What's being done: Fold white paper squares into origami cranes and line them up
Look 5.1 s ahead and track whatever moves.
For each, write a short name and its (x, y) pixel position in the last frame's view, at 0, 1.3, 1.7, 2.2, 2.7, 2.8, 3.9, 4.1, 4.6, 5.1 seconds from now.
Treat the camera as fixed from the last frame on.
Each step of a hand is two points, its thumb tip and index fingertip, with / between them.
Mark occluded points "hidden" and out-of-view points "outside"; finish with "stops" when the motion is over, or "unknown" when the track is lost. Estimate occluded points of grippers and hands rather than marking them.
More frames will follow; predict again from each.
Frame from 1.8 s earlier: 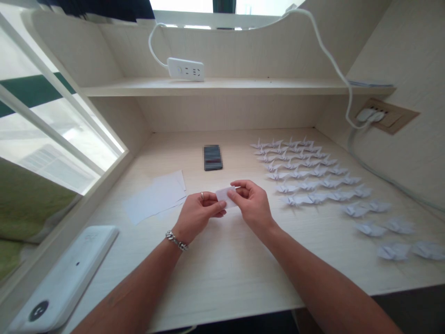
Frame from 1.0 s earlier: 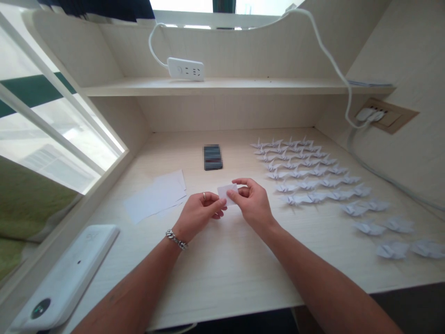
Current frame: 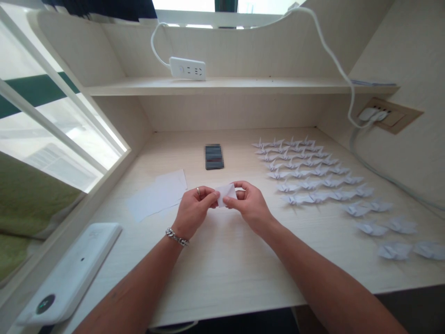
small folded white origami paper: (226, 194) (228, 185) (227, 186) (223, 185) (220, 189) (221, 189) (225, 189) (230, 194) stops
left hand: (221, 193)/(219, 199) (226, 194)/(222, 203) (224, 195)/(222, 203) (224, 194)/(221, 202) (228, 197)/(223, 204) (229, 197)/(224, 204) (229, 201)/(223, 210) (229, 201)/(224, 208) (225, 194)/(221, 195) (226, 198)/(220, 198)
right hand: (222, 199)/(228, 188) (224, 193)/(234, 181) (225, 193)/(235, 180) (227, 191)/(234, 183) (224, 196)/(229, 185) (225, 196)/(230, 185) (228, 191)/(230, 192) (225, 195)/(228, 197) (223, 198)/(226, 199) (224, 195)/(227, 194)

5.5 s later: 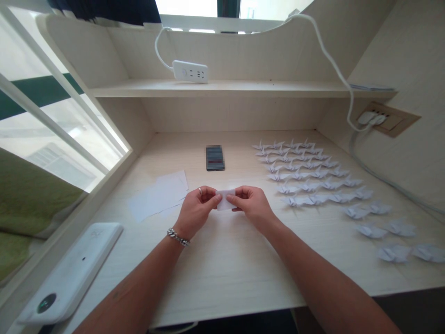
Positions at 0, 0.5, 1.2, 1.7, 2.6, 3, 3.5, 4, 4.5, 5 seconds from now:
left hand: (225, 196)/(219, 197) (225, 199)/(223, 200) (231, 192)/(228, 193) (229, 198)/(228, 197) (226, 203)/(224, 202) (223, 203)/(223, 201) (222, 203)/(223, 203) (222, 203)/(225, 201) stops
right hand: (226, 197)/(230, 198) (226, 197)/(228, 200) (230, 186)/(230, 193) (231, 195)/(230, 196) (225, 202)/(226, 203) (226, 203)/(226, 200) (230, 198)/(225, 200) (225, 203)/(226, 203) stops

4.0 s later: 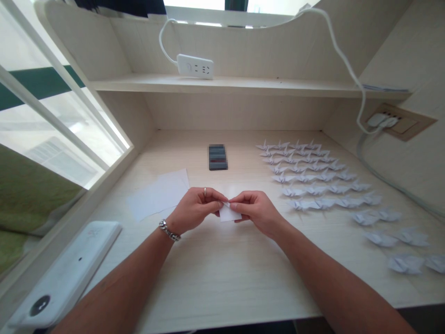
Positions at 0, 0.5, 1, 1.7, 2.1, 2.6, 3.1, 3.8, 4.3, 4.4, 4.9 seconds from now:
left hand: (225, 205)/(229, 203) (225, 202)/(227, 200) (227, 202)/(228, 200) (230, 200)/(226, 194) stops

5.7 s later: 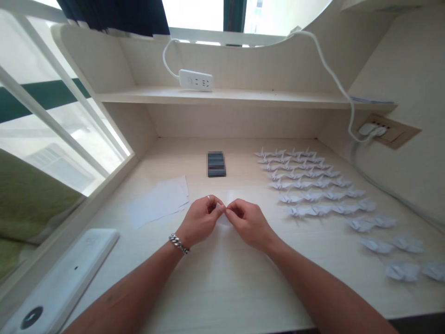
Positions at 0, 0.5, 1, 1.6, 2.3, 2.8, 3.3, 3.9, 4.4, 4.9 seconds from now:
left hand: (226, 206)/(223, 212) (226, 204)/(223, 211) (224, 202)/(222, 210) (224, 200)/(220, 207) (222, 199)/(219, 205) (225, 201)/(220, 212) (225, 202)/(222, 209) (226, 201)/(222, 206) (221, 195)/(219, 201) (226, 215)/(227, 220)
right hand: (227, 210)/(228, 217) (226, 208)/(228, 216) (226, 208)/(227, 215) (226, 208)/(228, 215) (226, 207)/(228, 214) (225, 208)/(228, 214) (227, 208)/(228, 213) (232, 212)/(232, 217) (229, 205)/(229, 208) (231, 211)/(233, 215)

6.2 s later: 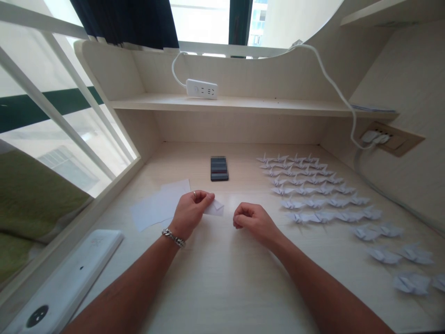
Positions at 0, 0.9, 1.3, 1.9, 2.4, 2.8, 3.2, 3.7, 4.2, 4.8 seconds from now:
small folded white origami paper: (214, 207) (229, 206) (228, 213) (228, 214) (228, 217) stops
left hand: (219, 196)/(214, 203) (231, 210)/(227, 210) (233, 215)/(229, 213) (234, 214)/(231, 213) (232, 214)/(230, 213) (233, 214)/(233, 213) (232, 212)/(232, 212) (231, 212)/(232, 214) stops
right hand: (235, 219)/(234, 223) (232, 210)/(233, 213) (232, 211)/(233, 212) (232, 213)/(233, 213) (233, 214)/(233, 210) (234, 213)/(233, 211) (234, 213)/(234, 209) (235, 213)/(232, 209) (236, 214)/(233, 209) (236, 208)/(232, 212)

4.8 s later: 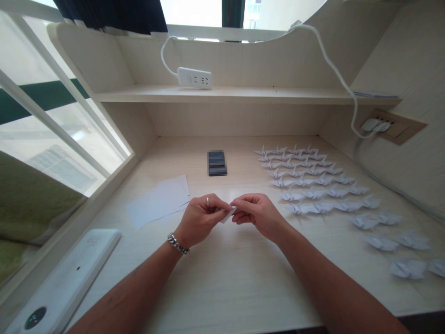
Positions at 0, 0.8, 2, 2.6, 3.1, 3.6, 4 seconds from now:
left hand: (229, 210)/(232, 211) (222, 196)/(224, 190) (233, 208)/(229, 199) (234, 212)/(230, 202) (232, 211)/(226, 200) (230, 204)/(227, 206) (228, 203)/(227, 207)

